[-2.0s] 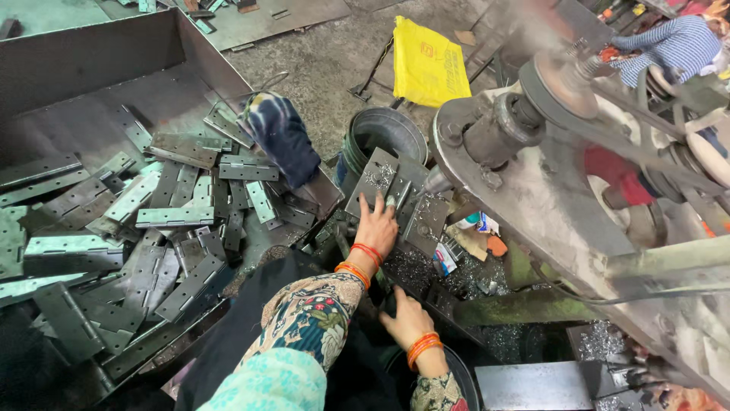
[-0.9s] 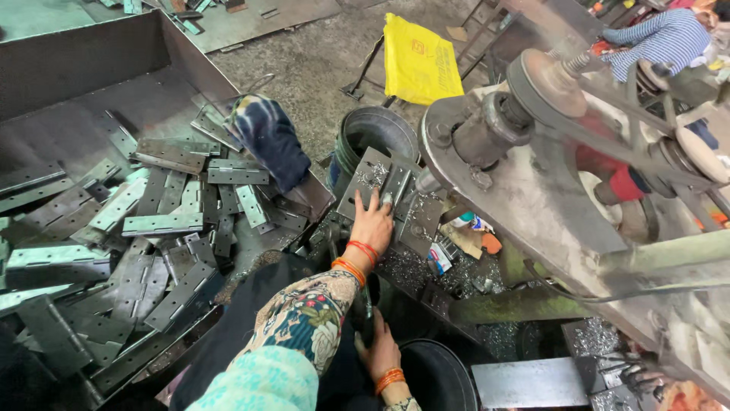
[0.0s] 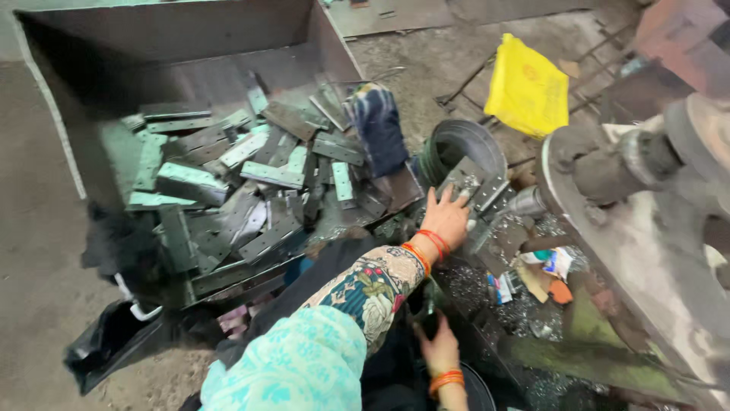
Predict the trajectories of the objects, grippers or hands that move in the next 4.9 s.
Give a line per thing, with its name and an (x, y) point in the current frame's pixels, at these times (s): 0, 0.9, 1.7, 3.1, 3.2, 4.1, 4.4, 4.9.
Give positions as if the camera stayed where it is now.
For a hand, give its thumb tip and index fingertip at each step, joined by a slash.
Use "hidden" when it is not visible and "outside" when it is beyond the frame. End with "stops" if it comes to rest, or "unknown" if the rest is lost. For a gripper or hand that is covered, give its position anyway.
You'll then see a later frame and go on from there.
dark machine lever handle: (429, 320) (438, 302) (438, 302) (409, 320) (412, 317) (429, 312) (416, 322) (426, 311)
steel hinge: hidden (270, 216) (454, 225) (464, 205) (467, 203) (473, 200) (473, 196) (474, 193)
left hand: (464, 226)/(463, 213) (277, 244)/(274, 225) (443, 269)/(449, 239) (449, 232)/(447, 223) (447, 231)/(448, 221) (456, 233)/(452, 224) (459, 224)/(455, 214) (459, 225)/(456, 214)
right hand: (415, 323)/(439, 306) (427, 309)/(444, 292) (426, 314)/(445, 291) (393, 327)/(418, 309) (395, 326)/(419, 309) (416, 318)/(438, 299) (408, 323)/(431, 305) (415, 324)/(435, 303)

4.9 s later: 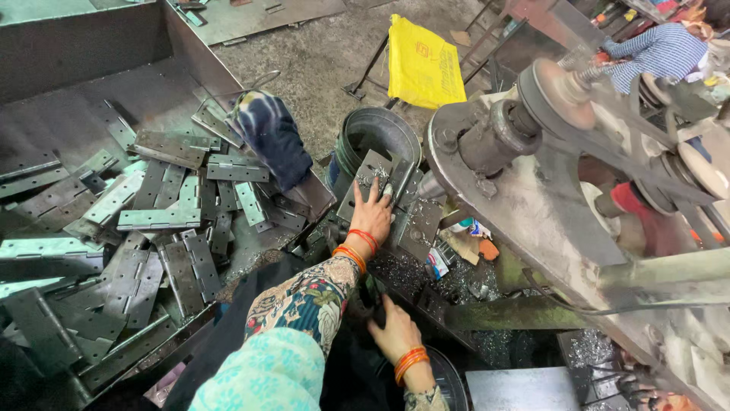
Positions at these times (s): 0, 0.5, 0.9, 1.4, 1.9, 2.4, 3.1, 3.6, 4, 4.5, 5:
dark machine lever handle: (376, 309) (369, 323) (384, 299) (389, 308) (383, 302) (397, 315) (397, 315) (397, 315) (398, 308) (381, 306) (383, 300)
steel hinge: (400, 180) (400, 182) (395, 224) (395, 232) (394, 224) (389, 233) (392, 261) (383, 218) (395, 222) (396, 213) (398, 206)
left hand: (392, 215)/(387, 204) (391, 211)/(389, 200) (380, 258)/(375, 249) (380, 251)/(378, 242) (379, 247)/(380, 232) (376, 247)/(375, 230) (388, 273)/(396, 252) (366, 203)/(355, 188) (376, 247)/(375, 239) (382, 243)/(377, 239) (381, 234)/(380, 227)
right hand: (370, 324)/(386, 296) (360, 329)/(378, 303) (375, 309)/(390, 282) (377, 311)/(392, 285) (372, 306)/(389, 280) (374, 261)/(371, 256) (393, 275)/(392, 268) (403, 304)/(405, 286) (388, 312)/(395, 291) (371, 326)/(392, 292) (377, 320)/(393, 288)

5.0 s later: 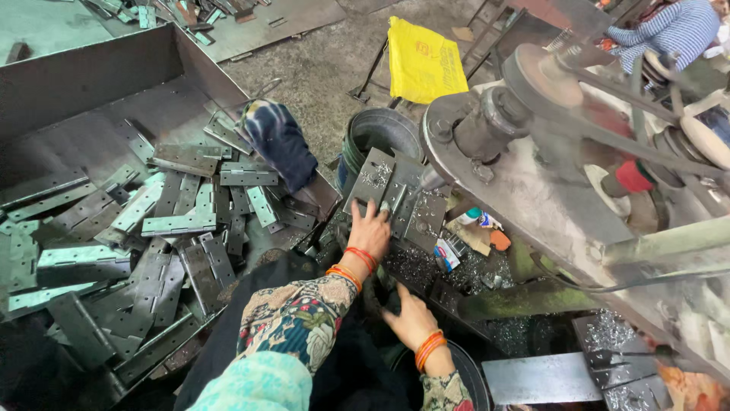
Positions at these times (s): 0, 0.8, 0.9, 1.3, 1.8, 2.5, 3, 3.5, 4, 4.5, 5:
dark machine lever handle: (390, 298) (383, 316) (371, 333) (388, 300) (382, 321) (396, 298) (399, 298) (398, 297) (396, 296) stops
steel hinge: (398, 203) (397, 197) (398, 194) (398, 185) (406, 175) stops
steel hinge: hidden hidden hidden hidden hidden hidden hidden hidden (243, 238) (209, 239) (390, 212)
left hand: (385, 232)/(384, 226) (388, 224)/(388, 220) (390, 221)/(390, 216) (391, 223)/(387, 210) (399, 214)/(395, 202) (218, 283)/(207, 259) (220, 279)/(201, 257) (243, 265)/(241, 248) (245, 271)/(255, 268) (191, 255)/(214, 228) (390, 218)/(386, 198)
right hand: (386, 318)/(400, 286) (377, 332)/(391, 301) (362, 340)/(382, 312) (382, 312)/(396, 285) (375, 330)/(392, 307) (388, 305)/(402, 279) (389, 304)/(403, 278) (390, 304)/(404, 279) (391, 304)/(403, 280) (388, 308)/(401, 282) (385, 310)/(399, 282)

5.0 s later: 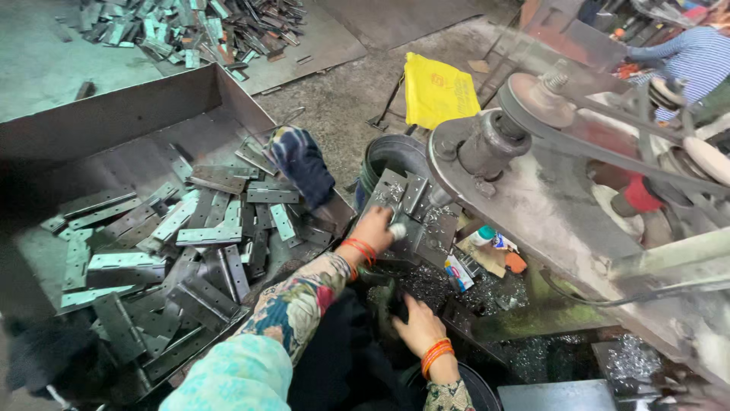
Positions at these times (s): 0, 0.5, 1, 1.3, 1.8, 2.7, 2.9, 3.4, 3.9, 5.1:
dark machine lever handle: (398, 306) (393, 307) (385, 339) (397, 317) (396, 319) (395, 325) (378, 344) (397, 318) (389, 332) (412, 325)
steel hinge: (398, 226) (399, 226) (407, 223) (403, 222) (403, 214) (404, 213) (406, 209) (408, 199) (410, 196) (408, 244)
left hand: (398, 232)/(395, 212) (397, 259)/(399, 242) (398, 255)/(394, 240) (392, 248)/(389, 243) (396, 244)/(392, 237) (397, 239)/(397, 235) (398, 238)/(398, 232) (403, 231)/(399, 222) (403, 223)/(399, 217) (387, 229)/(383, 219)
right hand: (391, 320)/(406, 294) (387, 319)/(402, 295) (374, 356)/(394, 321) (392, 333)/(406, 302) (389, 329)/(406, 301) (387, 335)/(401, 310) (367, 350)/(388, 324) (389, 326)/(401, 304) (377, 337)/(397, 312) (425, 274)/(439, 256)

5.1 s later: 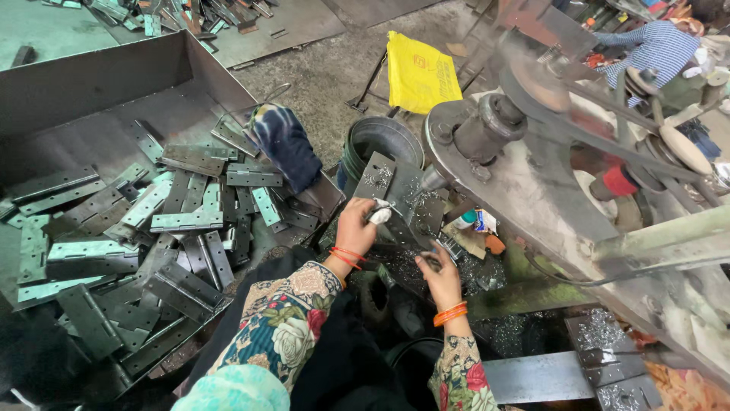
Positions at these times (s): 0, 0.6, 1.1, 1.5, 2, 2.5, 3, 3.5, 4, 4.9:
dark machine lever handle: (407, 314) (407, 314) (384, 313) (378, 316) (372, 323) (384, 311) (389, 299) (378, 322) (398, 293) (390, 293)
steel hinge: (403, 231) (393, 215) (395, 214) (397, 208) (393, 197) (396, 197) (399, 185) stops
left hand: (383, 216)/(379, 205) (383, 238)/(381, 218) (382, 243)/(385, 227) (385, 237)/(386, 226) (384, 225)/(383, 218) (390, 221)/(390, 215) (391, 227)/(386, 216) (392, 222)/(387, 212) (287, 242)/(276, 228) (189, 288)/(150, 280)
right hand: (418, 259)/(431, 242) (393, 256)/(394, 230) (378, 331)/(395, 296) (370, 329)/(391, 298) (362, 335)/(382, 303) (376, 320)/(389, 293) (382, 311)/(395, 285) (366, 334)/(385, 308) (390, 301)/(400, 279) (383, 303)/(393, 280)

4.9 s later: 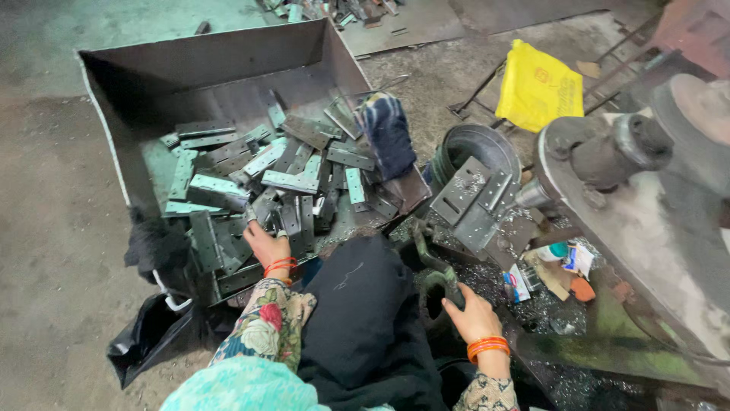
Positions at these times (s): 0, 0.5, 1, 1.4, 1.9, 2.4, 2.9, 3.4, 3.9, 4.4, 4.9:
dark machine lever handle: (454, 295) (448, 296) (449, 296) (440, 308) (447, 303) (433, 317) (423, 321) (444, 307) (448, 299) (446, 295) hidden
steel hinge: (263, 210) (416, 186) (472, 222) (471, 218) (479, 210) (485, 200) (486, 194) (492, 189) (489, 188) (472, 229) (451, 257)
left hand: (280, 233)/(254, 217) (411, 200)/(411, 173) (450, 244)/(454, 230) (453, 241)/(460, 229) (464, 233)/(461, 228) (468, 230)/(467, 222) (473, 224)/(469, 218) (480, 222)/(476, 207) (474, 221)/(473, 205) (446, 257)/(449, 245) (426, 234)/(429, 220)
right hand: (444, 301)/(460, 283) (440, 303)/(456, 285) (440, 303)/(456, 284) (428, 318)/(451, 297) (438, 313)/(459, 293) (423, 324)/(448, 306) (412, 326)/(437, 307) (435, 316)/(455, 297) (437, 311)/(457, 293) (440, 311)/(457, 291) (447, 280)/(475, 265)

